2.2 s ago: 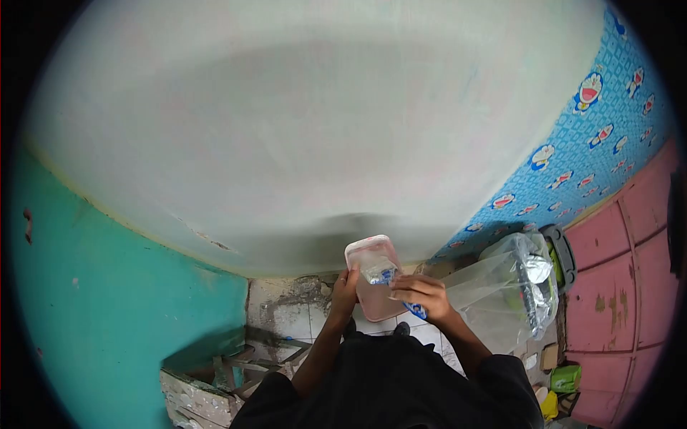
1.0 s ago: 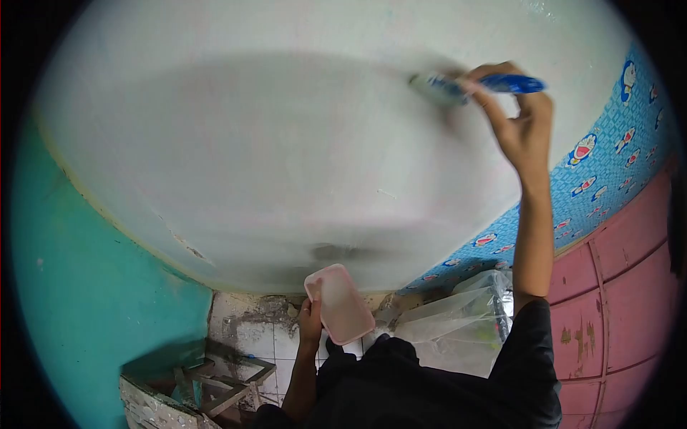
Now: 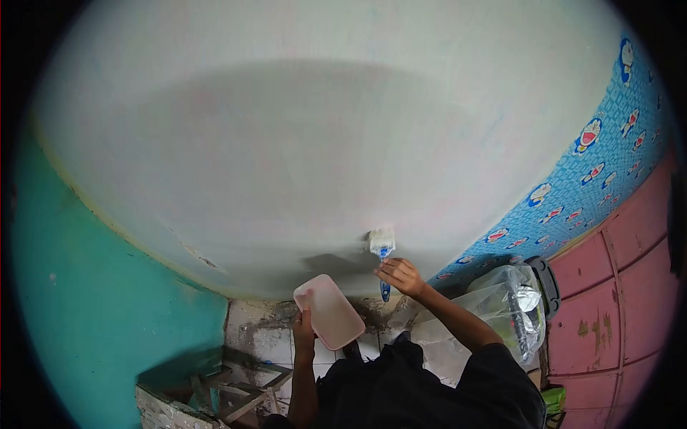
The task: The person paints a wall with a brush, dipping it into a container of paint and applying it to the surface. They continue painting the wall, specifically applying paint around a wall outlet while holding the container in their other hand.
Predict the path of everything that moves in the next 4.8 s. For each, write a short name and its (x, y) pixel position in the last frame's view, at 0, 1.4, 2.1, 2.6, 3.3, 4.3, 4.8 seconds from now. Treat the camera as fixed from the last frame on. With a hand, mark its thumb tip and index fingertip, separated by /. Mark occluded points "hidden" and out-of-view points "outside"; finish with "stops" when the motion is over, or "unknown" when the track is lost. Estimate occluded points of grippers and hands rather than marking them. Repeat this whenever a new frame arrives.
blue-handled paintbrush: (384, 260) (423, 88) (427, 183) (412, 218) (397, 249) (406, 237) (410, 231)
pink plastic paint container: (330, 312) (330, 314) (337, 317) (356, 330) (364, 356) (367, 352) (360, 356)
left hand: (305, 307)/(314, 307) (306, 309)/(317, 307) (311, 310)/(324, 310) (332, 330)/(343, 325) (341, 359)/(349, 354) (344, 354)/(354, 349) (338, 355)/(344, 355)
right hand: (387, 275)/(378, 271) (421, 110)/(409, 108) (426, 185)/(428, 178) unknown

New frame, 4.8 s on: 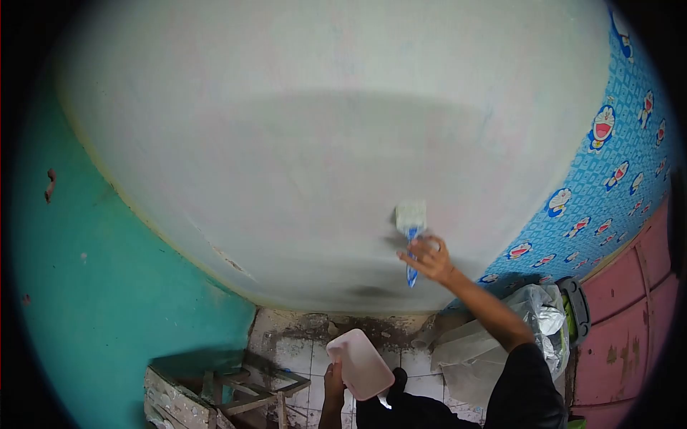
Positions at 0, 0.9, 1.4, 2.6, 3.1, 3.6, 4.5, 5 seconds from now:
blue-handled paintbrush: (412, 239) (409, 199) (406, 237) (385, 211) (383, 292) (434, 196) (425, 287) (495, 182)
pink plastic paint container: (360, 365) (359, 359) (346, 360) (334, 366) (337, 363) (355, 359) (373, 350) (370, 354)
left hand: (336, 360)/(345, 363) (334, 355)/(346, 355) (323, 358)/(334, 358) (310, 365)/(320, 362) (315, 361)/(325, 359) (330, 355)/(341, 355) (352, 343)/(359, 344) (350, 346)/(357, 348)
right hand: (412, 255)/(400, 255) (413, 208)/(411, 198) (402, 254)/(396, 253) (378, 233)/(374, 230) (386, 304)/(380, 300) (437, 204)/(435, 195) (428, 299)/(423, 295) (495, 192)/(497, 182)

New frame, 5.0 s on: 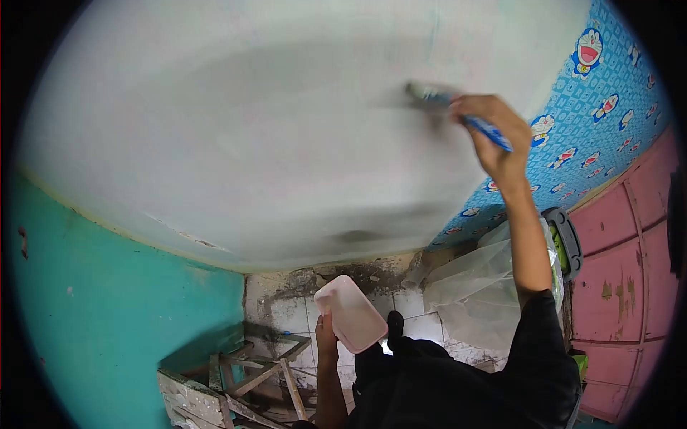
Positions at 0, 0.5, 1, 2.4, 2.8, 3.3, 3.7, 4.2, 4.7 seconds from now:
blue-handled paintbrush: (455, 107) (422, 184) (419, 193) (419, 283) (399, 318) (385, 321) (373, 328) (376, 330) (370, 325)
pink plastic paint container: (350, 314) (350, 312) (354, 310) (374, 313) (385, 317) (380, 316) (377, 311) stops
left hand: (326, 309)/(335, 308) (326, 309)/(336, 309) (330, 307)/(340, 307) (352, 309)/(358, 303) (361, 308)/(367, 297) (357, 310)/(359, 298) (353, 307)/(356, 295) (361, 322)/(340, 304) (369, 354)/(376, 342)
right hand: (456, 120)/(457, 106) (422, 205)/(415, 201) (425, 202)/(420, 191) (416, 291)/(421, 285) (398, 325)/(398, 321) (393, 332)/(381, 328) (391, 338)/(374, 334) (395, 314)/(394, 290) (393, 309)/(395, 286)

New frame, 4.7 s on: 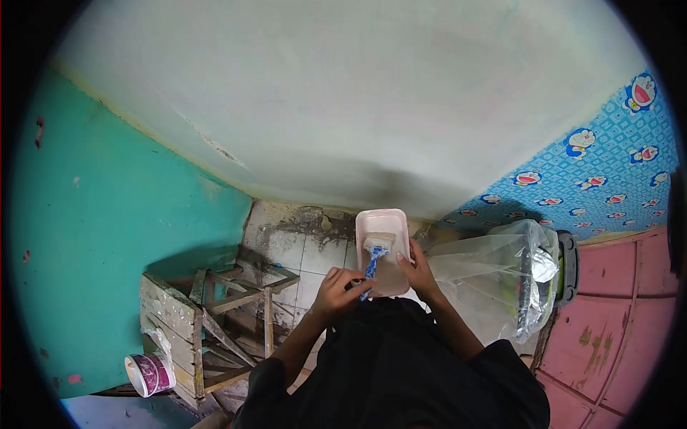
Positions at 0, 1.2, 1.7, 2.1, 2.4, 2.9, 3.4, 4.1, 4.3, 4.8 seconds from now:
blue-handled paintbrush: (372, 263) (377, 262) (389, 186) (377, 207) (392, 179) (388, 182) (382, 198) (374, 188) (369, 206) (373, 147)
pink plastic paint container: (383, 253) (413, 249) (430, 246) (431, 260) (432, 254) (426, 261) (430, 263) (416, 262) (417, 266) (430, 257)
left hand: (362, 293)/(374, 282) (361, 268)/(364, 273) (386, 196)/(387, 198) (376, 212)/(378, 219) (387, 185)/(391, 191) (386, 194)/(389, 193) (379, 202)/(382, 210) (372, 197)/(373, 199) (367, 211)/(366, 216) (367, 155)/(372, 169)
right hand: (398, 256)/(405, 236) (424, 255)/(432, 248) (438, 251)/(445, 246) (439, 265)/(446, 260) (441, 260)/(448, 254) (433, 266)/(441, 261) (438, 270)/(447, 263) (424, 268)/(434, 262) (426, 271)/(434, 264) (440, 264)/(449, 256)

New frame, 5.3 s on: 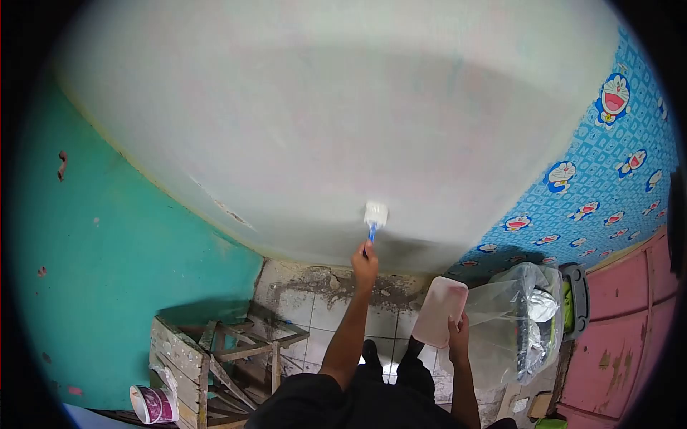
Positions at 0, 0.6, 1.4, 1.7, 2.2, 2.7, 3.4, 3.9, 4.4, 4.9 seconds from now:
blue-handled paintbrush: (372, 227) (371, 209) (358, 238) (346, 173) (347, 130) (373, 232) outside (355, 212) (306, 26) (329, 87)
pink plastic paint container: (440, 312) (451, 291) (445, 287) (434, 285) (441, 289) (443, 289) (437, 292) (437, 289) (429, 291) (437, 294)
left hand: (369, 243)/(372, 247) (366, 215)/(374, 230) (355, 245)/(357, 251) (337, 176)/(333, 175) (346, 153)/(351, 164) (370, 236)/(376, 245) outside (352, 223)/(359, 218) outside/(307, 19) unknown
right hand: (450, 319)/(457, 311) (462, 293)/(468, 281) (457, 287)/(460, 276) (447, 287)/(451, 277) (452, 291)/(457, 281) (454, 290)/(459, 280) (449, 294)/(454, 282) (448, 292)/(455, 280) (439, 295)/(446, 282) (447, 298)/(456, 285)

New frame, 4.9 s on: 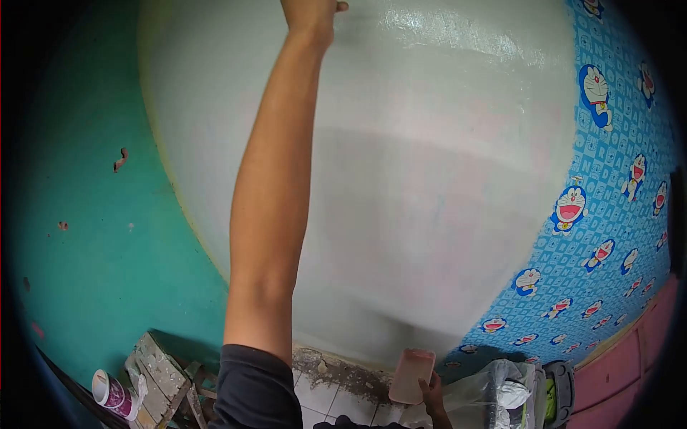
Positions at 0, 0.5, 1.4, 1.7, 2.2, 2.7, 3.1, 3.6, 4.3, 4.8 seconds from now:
blue-handled paintbrush: (357, 216) (360, 241) (318, 110) (337, 175) (360, 324) (323, 211) (334, 272) (324, 323) (338, 332) (331, 329)
pink plastic paint container: (412, 376) (411, 375) (410, 377) (414, 379) (417, 374) (415, 374) (404, 369) (364, 356) (342, 356) (342, 354)
left hand: outside (352, 259)/(363, 267) (311, 95)/(327, 107) (327, 188)/(341, 197) (355, 326)/(363, 333) (315, 211)/(328, 225) (328, 287)/(337, 292) (314, 315)/(318, 329) (340, 319)/(340, 332) (333, 322)/(330, 331)
right hand: (420, 379)/(430, 372) (419, 378)/(429, 371) (418, 381)/(428, 371) (422, 382)/(432, 373) (425, 378)/(435, 367) (423, 378)/(431, 368) (410, 373)/(420, 364) (374, 359)/(379, 352) (351, 355)/(358, 347) (352, 354)/(360, 346)

